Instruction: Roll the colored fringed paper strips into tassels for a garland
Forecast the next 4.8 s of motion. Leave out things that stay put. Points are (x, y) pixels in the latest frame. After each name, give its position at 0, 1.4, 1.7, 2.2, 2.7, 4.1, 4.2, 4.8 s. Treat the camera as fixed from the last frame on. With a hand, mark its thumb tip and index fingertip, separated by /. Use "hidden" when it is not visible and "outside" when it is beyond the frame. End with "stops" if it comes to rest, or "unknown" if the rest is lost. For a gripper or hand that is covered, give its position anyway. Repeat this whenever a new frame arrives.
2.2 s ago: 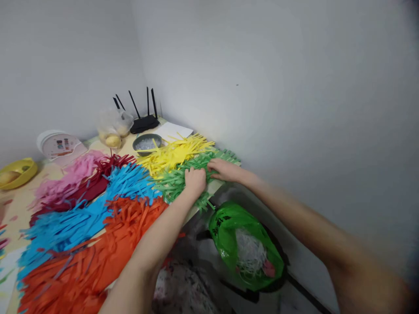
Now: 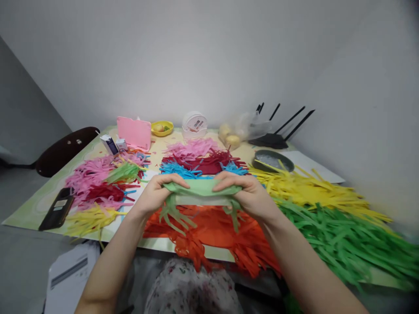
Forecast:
green fringed paper strip: (200, 188) (203, 191) (206, 192) (204, 191) (206, 194) stops
left hand: (178, 191)/(189, 190) (191, 191)/(188, 199) (184, 192)/(191, 191) (189, 193)/(184, 190) (182, 190)/(181, 197) (189, 195)/(189, 202) (192, 197)/(188, 205) (197, 198)/(197, 201)
right hand: (224, 192)/(213, 194) (214, 194)/(221, 200) (222, 193)/(219, 193) (223, 197)/(217, 197) (230, 199)/(227, 205) (220, 197)/(214, 201) (217, 198)/(212, 197) (217, 198)/(212, 198)

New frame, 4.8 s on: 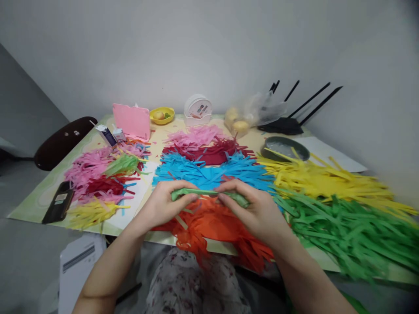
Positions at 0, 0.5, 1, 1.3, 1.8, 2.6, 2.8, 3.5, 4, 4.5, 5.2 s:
green fringed paper strip: (206, 193) (207, 197) (204, 196) (205, 196) (202, 197) (190, 198) (189, 191) (195, 163) (179, 166) (175, 172) (172, 200)
left hand: (198, 195)/(198, 197) (197, 198)/(199, 197) (196, 194)/(203, 194) (191, 195)/(200, 192) (185, 202)/(194, 207) (181, 193)/(192, 192) (185, 184)/(192, 183) (186, 147)/(187, 149) (178, 153)/(175, 151) (190, 167)/(191, 167) (179, 192)/(184, 191)
right hand: (219, 195)/(214, 195) (216, 197)/(213, 200) (213, 195)/(207, 196) (214, 196)/(205, 194) (216, 197)/(210, 201) (191, 203)/(191, 206) (190, 194)/(186, 194) (232, 137)/(227, 137) (266, 141)/(270, 138) (242, 142)/(244, 141) (180, 193)/(185, 193)

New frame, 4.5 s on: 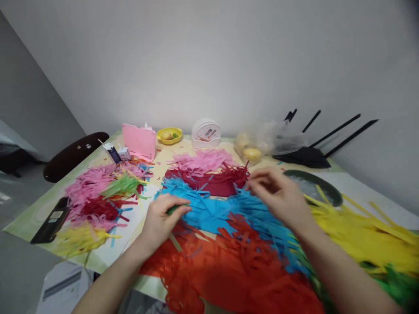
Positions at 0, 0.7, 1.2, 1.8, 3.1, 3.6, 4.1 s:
green fringed paper strip: (172, 211) (171, 244) (175, 248) (173, 251) (80, 241) hidden hidden
left hand: (189, 207)/(190, 206) (172, 241)/(178, 240) (173, 249)/(184, 244) (173, 248)/(176, 243) (104, 244)/(111, 241) unknown
right hand: (255, 183)/(256, 182) (170, 247)/(177, 247) (175, 247)/(180, 248) (177, 242)/(183, 241) (183, 285)/(183, 271) outside outside

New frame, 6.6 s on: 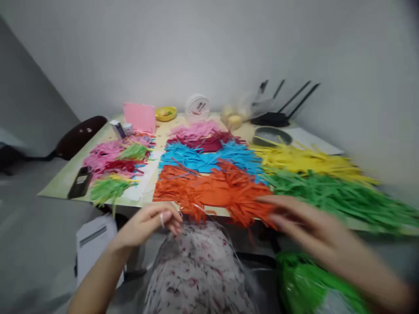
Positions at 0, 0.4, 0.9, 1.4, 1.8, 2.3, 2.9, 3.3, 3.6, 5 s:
thin white ribbon: (163, 220) (211, 209) (204, 189) (199, 187) (195, 190) (194, 187) (193, 188) (195, 180) (193, 174) (193, 175)
left hand: (172, 214)/(177, 225) (203, 207)/(204, 214) (203, 188)/(197, 200) (199, 187)/(196, 197) (194, 191)/(192, 198) (193, 187)/(190, 196) (193, 188)/(189, 197) (196, 179)/(197, 185) (196, 174)/(197, 185) (188, 178)/(192, 186)

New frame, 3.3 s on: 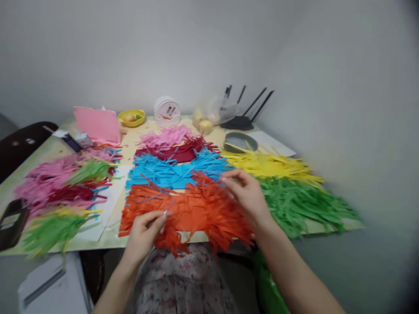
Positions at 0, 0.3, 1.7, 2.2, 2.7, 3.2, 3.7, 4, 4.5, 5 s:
green fringed paper strip: (56, 231) (56, 231) (56, 231) (56, 231) (56, 231) (56, 231) (56, 231) (53, 231) (58, 222) (61, 223)
thin white ribbon: (166, 214) (161, 212) (161, 214) (150, 232) (125, 252) (126, 217) (137, 215) stops
bunch of multicolored paper tassels: (69, 202) (69, 202) (69, 202) (69, 202) (69, 202) (69, 202) (69, 202) (72, 205) (70, 205) (71, 216)
left hand: (166, 216)/(169, 219) (164, 213)/(167, 224) (154, 220)/(160, 228) (144, 223)/(146, 236) (116, 237)/(123, 252) (86, 235)/(92, 222) (90, 228)/(94, 223) (95, 216)/(102, 202) (96, 209)/(104, 197) (95, 204)/(102, 197)
right hand: (218, 180)/(221, 182) (161, 220)/(166, 223) (164, 206)/(164, 212) (149, 220)/(148, 224) (114, 231)/(118, 237) (105, 192)/(107, 196) (108, 192)/(104, 190) (103, 195)/(107, 194) (109, 187)/(110, 188) (103, 201)/(108, 197)

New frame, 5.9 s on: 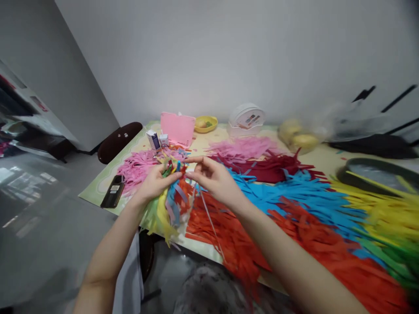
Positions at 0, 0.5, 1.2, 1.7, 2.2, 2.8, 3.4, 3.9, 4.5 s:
green fringed paper strip: (152, 212) (222, 207) (228, 208) (228, 210) (229, 211) (229, 213) (222, 215) (227, 220) (215, 212)
thin white ribbon: (204, 205) (277, 203) (286, 217) (291, 219) (296, 223) (284, 218) (290, 223) (279, 220) (295, 238)
bunch of multicolored paper tassels: (170, 201) (259, 205) (265, 199) (266, 198) (272, 201) (269, 205) (262, 213) (267, 214) (254, 208)
left hand: (184, 174)/(184, 172) (275, 175)/(265, 174) (273, 184)/(255, 185) (275, 182)/(259, 185) (280, 184)/(260, 189) (276, 191)/(258, 196) (275, 193)/(251, 196) (279, 200)/(258, 196) (254, 182)/(241, 181)
right hand: (186, 172)/(185, 167) (273, 165)/(268, 168) (286, 192)/(277, 193) (285, 191)/(276, 194) (288, 193)/(279, 198) (284, 193)/(279, 196) (289, 191)/(289, 197) (272, 189)/(272, 193) (279, 190)/(274, 191)

